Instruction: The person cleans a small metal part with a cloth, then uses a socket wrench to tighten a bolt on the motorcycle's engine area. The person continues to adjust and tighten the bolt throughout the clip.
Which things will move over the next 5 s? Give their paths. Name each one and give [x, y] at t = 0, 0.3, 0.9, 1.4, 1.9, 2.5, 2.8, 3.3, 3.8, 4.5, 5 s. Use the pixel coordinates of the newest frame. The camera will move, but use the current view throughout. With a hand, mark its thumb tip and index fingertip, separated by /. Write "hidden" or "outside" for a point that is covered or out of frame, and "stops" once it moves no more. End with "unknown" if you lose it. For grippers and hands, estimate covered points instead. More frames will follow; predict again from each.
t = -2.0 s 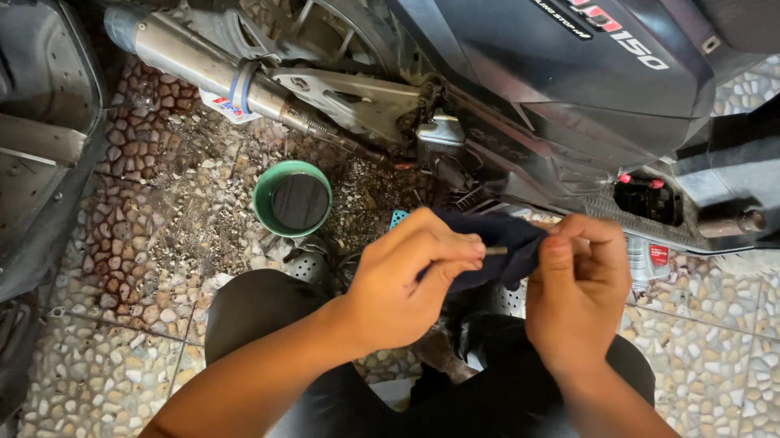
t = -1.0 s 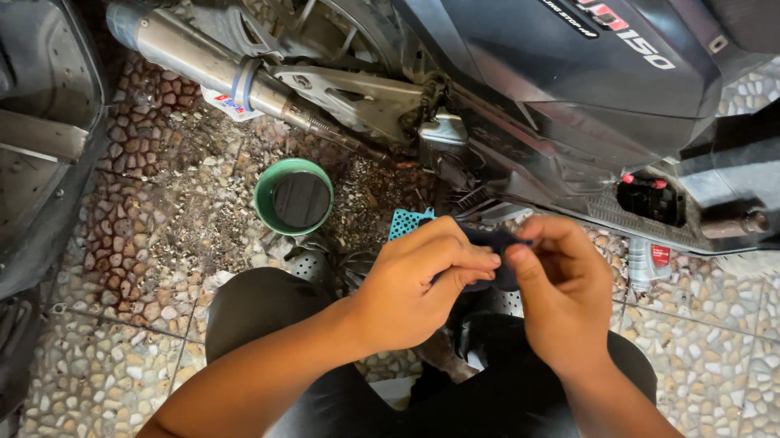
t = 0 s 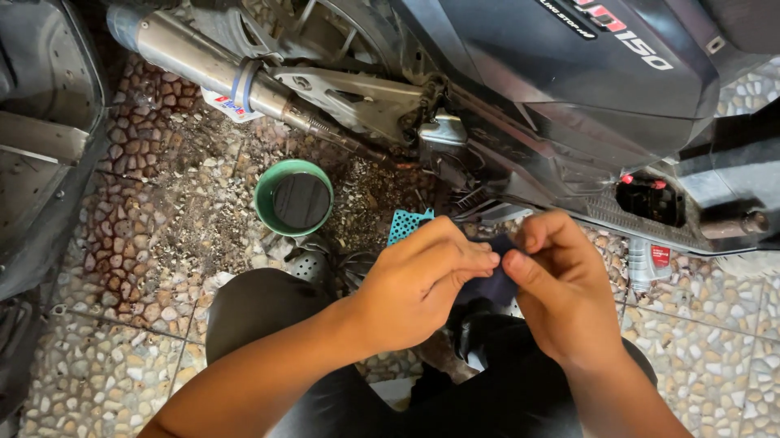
small metal bolt: [493, 245] [496, 243] [492, 243] [487, 243] [506, 251] [496, 240] [494, 244] [487, 261] [484, 266] [515, 259] [495, 248]
dark blue cloth: [490, 274] [484, 249] [494, 234] [483, 228] [482, 250] [474, 244] [477, 262] [464, 283] [461, 293] [491, 257] [488, 261]
left hand: [474, 267]/[489, 260] [484, 256]/[485, 234] [481, 266]/[493, 246] [474, 253]/[476, 232] [493, 267]/[495, 208] [466, 235]/[474, 238] [472, 253]/[487, 241] [466, 261]/[480, 268] [467, 266]/[474, 276] [464, 234]/[474, 218] [478, 255]/[492, 234]
right hand: [514, 259]/[534, 246] [516, 247]/[548, 238] [520, 239]/[540, 226] [513, 253]/[534, 234] [526, 244]/[548, 228] [519, 240]/[544, 229] [514, 245]/[538, 235] [508, 257]/[528, 249] [508, 265]/[524, 264] [532, 247]/[548, 246] [521, 248]/[539, 242]

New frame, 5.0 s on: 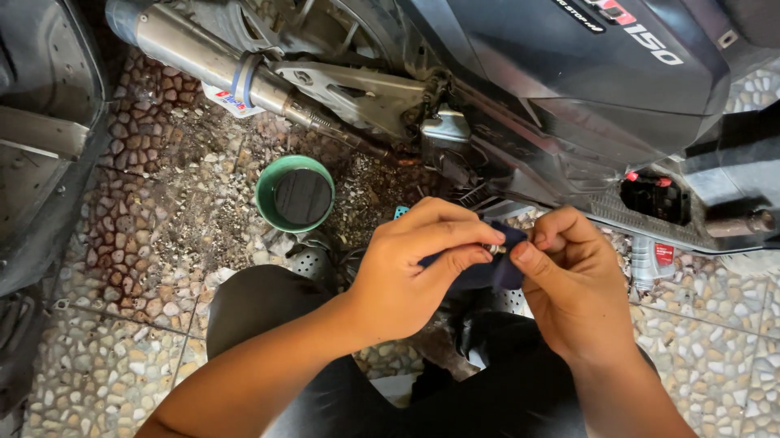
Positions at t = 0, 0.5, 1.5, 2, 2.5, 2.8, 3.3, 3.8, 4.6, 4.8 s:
small metal bolt: [497, 248] [481, 224] [495, 242] [495, 242] [493, 235] [497, 243] [459, 202] hidden hidden hidden
dark blue cloth: [490, 262] [475, 255] [490, 295] [489, 297] [507, 287] [490, 289] [467, 266] [423, 256] [401, 278] [401, 278]
left hand: [481, 255]/[495, 235] [461, 226]/[470, 206] [471, 233]/[495, 235] [472, 237]/[494, 227] [470, 229]/[491, 220] [478, 241]/[493, 231] [448, 205]/[453, 191] [403, 233]/[399, 217] [362, 203]/[369, 200] [353, 199]/[359, 194]
right hand: [524, 249]/[542, 243] [521, 246]/[518, 220] [523, 254]/[511, 238] [535, 244]/[509, 237] [539, 243]/[510, 232] [557, 245]/[537, 223] [481, 217]/[471, 213] [449, 211]/[446, 214] [413, 278]/[417, 279] [426, 268]/[429, 271]

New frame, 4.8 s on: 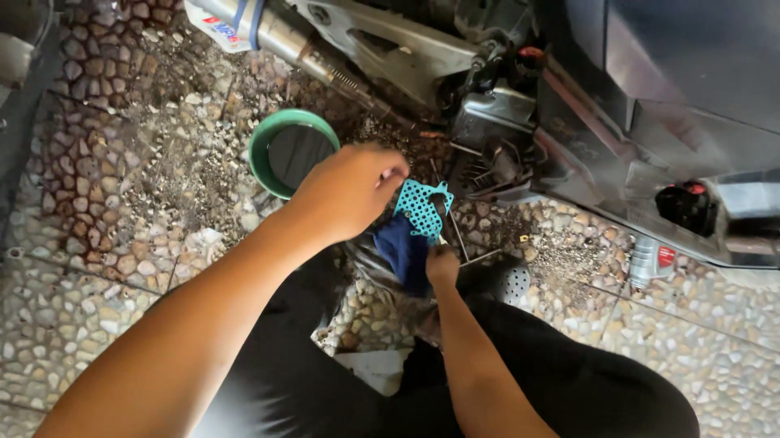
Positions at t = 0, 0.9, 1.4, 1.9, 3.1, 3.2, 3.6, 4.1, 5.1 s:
small metal bolt: hidden hidden hidden hidden hidden hidden [501, 166] [498, 179] [418, 129]
metal ring wrench: [440, 240] hidden hidden [416, 223] [478, 178] [495, 180] [520, 216] [511, 230] [401, 258]
left hand: [398, 181]/[403, 174] [414, 180]/[419, 171] [414, 179]/[419, 172] [415, 172]/[416, 166] [441, 146]/[446, 131] [455, 145]/[460, 129] [514, 198]/[520, 152] [519, 209]/[518, 176] [433, 142]/[434, 119]
right hand: [431, 246]/[433, 249] [434, 249]/[447, 243] [418, 254]/[420, 255] [421, 252]/[423, 249] [470, 216]/[459, 219] [488, 228]/[476, 232] [515, 261]/[504, 263] [507, 269]/[495, 272] [405, 254]/[404, 264]

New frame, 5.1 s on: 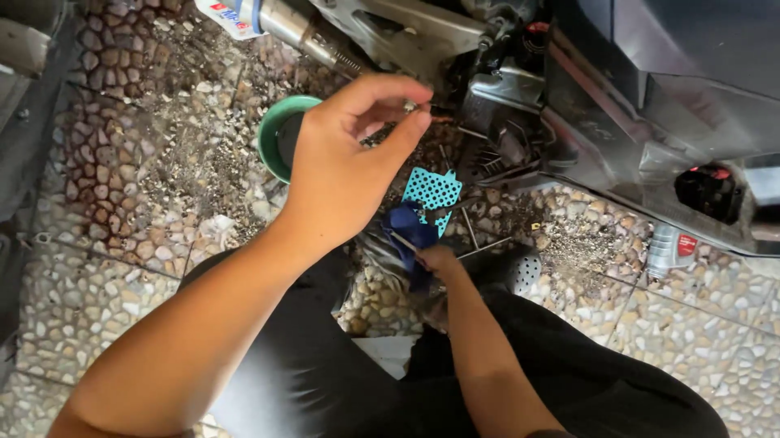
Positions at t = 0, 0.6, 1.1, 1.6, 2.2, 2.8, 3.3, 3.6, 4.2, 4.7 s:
small metal bolt: [409, 106] [389, 99] [395, 116] [448, 151] [545, 308] [594, 348] [637, 382] [630, 386] [616, 373] [615, 376]
metal ring wrench: [408, 246] [407, 240] [412, 254] [536, 245] [574, 315] [593, 333] [602, 363] [596, 364] [578, 339] [602, 368]
left hand: [424, 120]/[426, 95] [406, 114]/[407, 91] [411, 128]/[412, 110] [479, 163]/[474, 143] [561, 340]/[566, 300] [606, 406]/[622, 389] [599, 387]/[618, 375] [599, 388]/[619, 375] [592, 375]/[606, 355] [586, 373]/[608, 357]
right hand: [413, 242]/[412, 251] [419, 246]/[423, 252] [427, 253]/[431, 265] [529, 300]/[509, 291] [565, 353]/[550, 329] [571, 338]/[576, 316] [585, 375]/[615, 341] [580, 372]/[614, 349] [577, 349]/[591, 316] [603, 371]/[649, 378]

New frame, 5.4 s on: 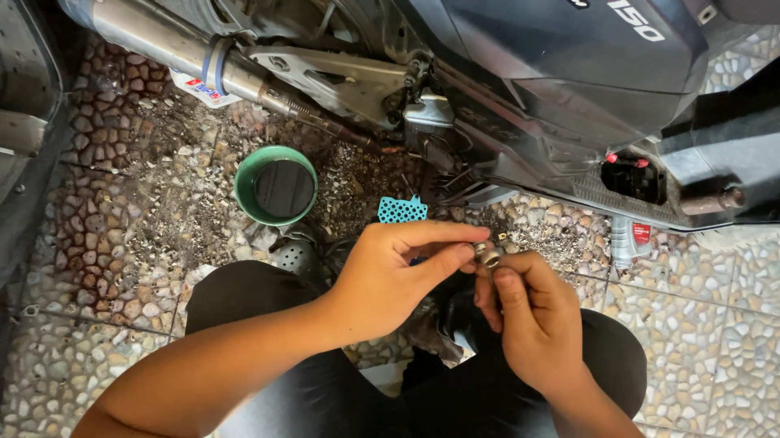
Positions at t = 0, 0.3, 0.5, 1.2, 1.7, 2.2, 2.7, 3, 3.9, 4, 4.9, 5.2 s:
small metal bolt: [480, 251] [480, 255] [481, 255] [483, 248] [481, 266] [473, 282] [463, 217] [475, 248] [485, 263] [480, 261] [481, 270] [478, 269]
metal ring wrench: [491, 265] [489, 262] [487, 261] [487, 253] [485, 274] [477, 289] [565, 291] [504, 269] [540, 259] [491, 268] [492, 274] [489, 274]
left hand: [464, 254]/[483, 235] [468, 258]/[489, 240] [468, 260]/[491, 239] [471, 260]/[486, 233] [472, 267]/[484, 251] [454, 282]/[478, 270] [448, 225]/[461, 210] [462, 246]/[472, 231] [473, 275]/[473, 261] [470, 272]/[471, 259] [470, 276]/[474, 261] [463, 276]/[466, 265]
right hand: [502, 272]/[492, 276] [500, 270]/[490, 273] [495, 266]/[495, 269] [495, 264]/[494, 267] [499, 284]/[494, 283] [493, 292]/[493, 292] [557, 291]/[551, 286] [503, 286]/[499, 268] [515, 272]/[501, 247] [517, 272]/[506, 244] [500, 274]/[492, 242] [496, 278]/[488, 241]

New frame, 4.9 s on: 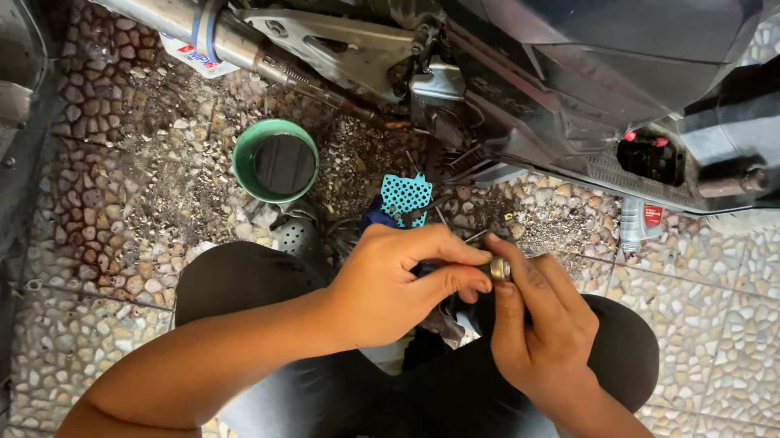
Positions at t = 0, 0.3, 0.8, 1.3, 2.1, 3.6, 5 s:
small metal bolt: [489, 269] [486, 267] [502, 266] [495, 267] [498, 264] [492, 254] [485, 239]
metal ring wrench: [501, 271] [498, 271] [516, 266] [541, 271] [517, 269] [556, 259] [519, 262]
left hand: [477, 275]/[482, 259] [469, 275]/[473, 262] [476, 277]/[490, 259] [478, 278]/[481, 260] [474, 274]/[476, 258] [478, 271]/[477, 253] [466, 252]/[469, 237]
right hand: [509, 272]/[502, 237] [505, 275]/[497, 236] [516, 266]/[509, 237] [528, 268]/[522, 243] [520, 273]/[513, 234] [529, 263]/[541, 231] [514, 261]/[545, 287]

